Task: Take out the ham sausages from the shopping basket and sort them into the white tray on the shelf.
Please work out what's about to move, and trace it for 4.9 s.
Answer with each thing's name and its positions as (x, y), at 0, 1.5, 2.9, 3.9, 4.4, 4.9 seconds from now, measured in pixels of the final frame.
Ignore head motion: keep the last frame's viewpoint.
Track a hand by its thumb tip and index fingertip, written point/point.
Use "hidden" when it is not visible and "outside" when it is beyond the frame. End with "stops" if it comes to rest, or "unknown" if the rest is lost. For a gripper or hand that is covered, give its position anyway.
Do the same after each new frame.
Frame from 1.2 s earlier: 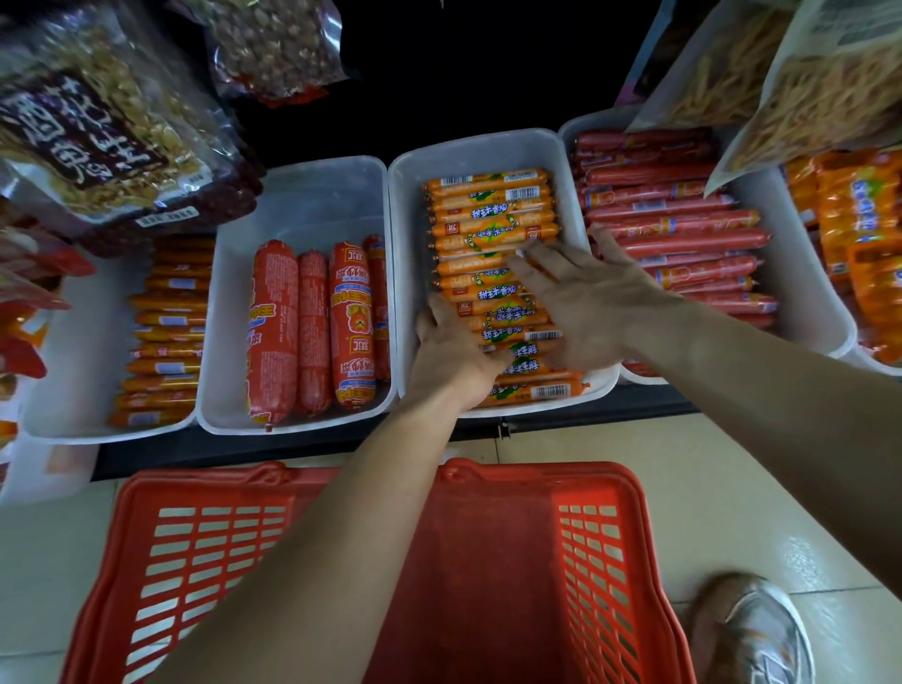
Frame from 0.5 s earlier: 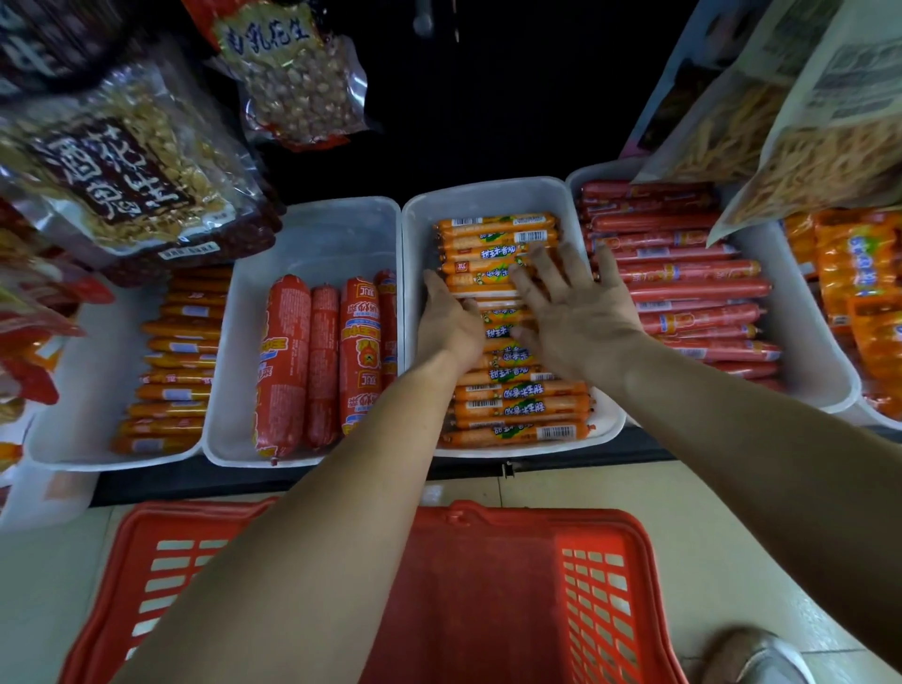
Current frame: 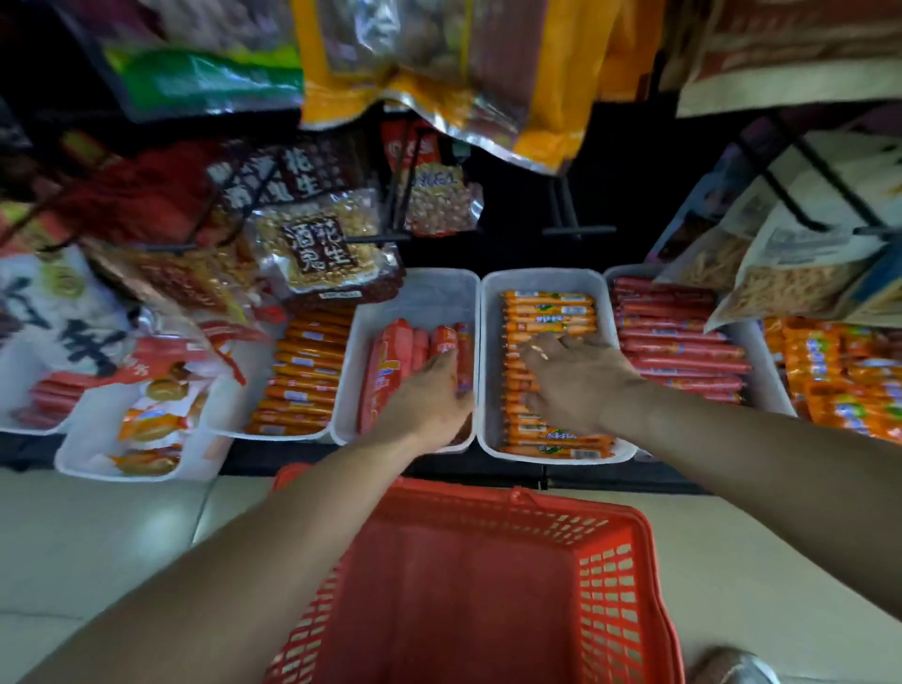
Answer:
thick red ham sausage: (386, 372) (386, 378) (373, 378) (366, 380) (370, 386) (371, 390)
thick red ham sausage: (417, 358) (403, 385) (391, 380) (388, 384) (396, 390) (398, 393)
thick red ham sausage: (444, 364) (436, 377) (421, 385) (420, 383) (431, 391) (433, 393)
thick red ham sausage: (465, 360) (465, 360) (457, 378) (456, 377) (464, 387) (464, 389)
left hand: (473, 387)/(459, 350) (378, 414)/(389, 380) (394, 402)/(391, 363) (377, 408)/(381, 371) (341, 394)/(341, 362) (342, 395)/(342, 359)
right hand: (517, 391)/(519, 338) (405, 432)/(399, 396) (405, 416)/(399, 365) (413, 417)/(412, 394) (357, 338)/(383, 330) (353, 349)/(378, 334)

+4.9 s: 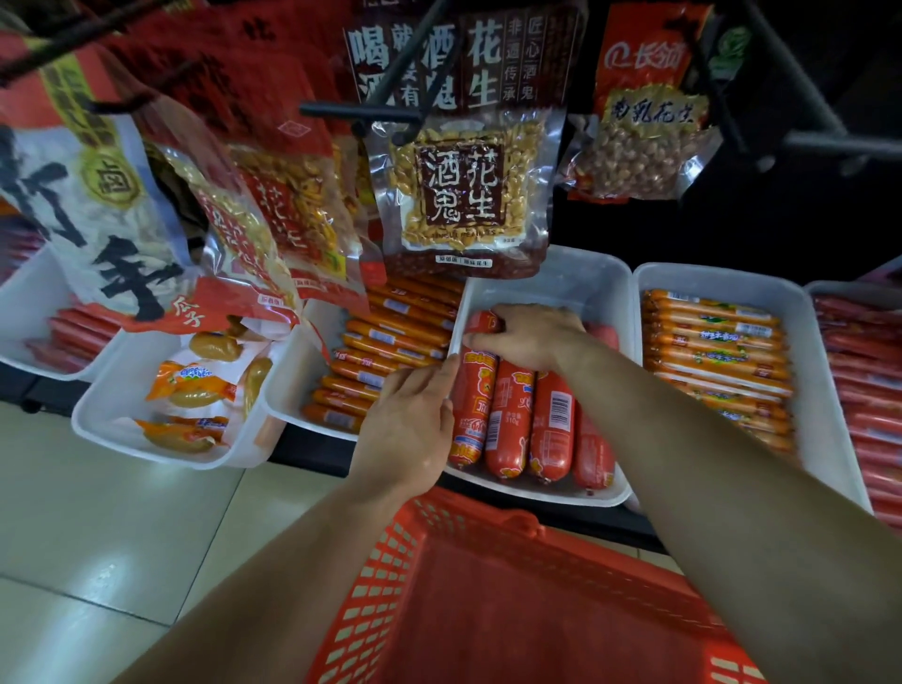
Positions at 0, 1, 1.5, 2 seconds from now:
right hand: (463, 334)/(484, 318) (523, 339)/(552, 336) (520, 344)/(532, 317) (549, 381)/(565, 321)

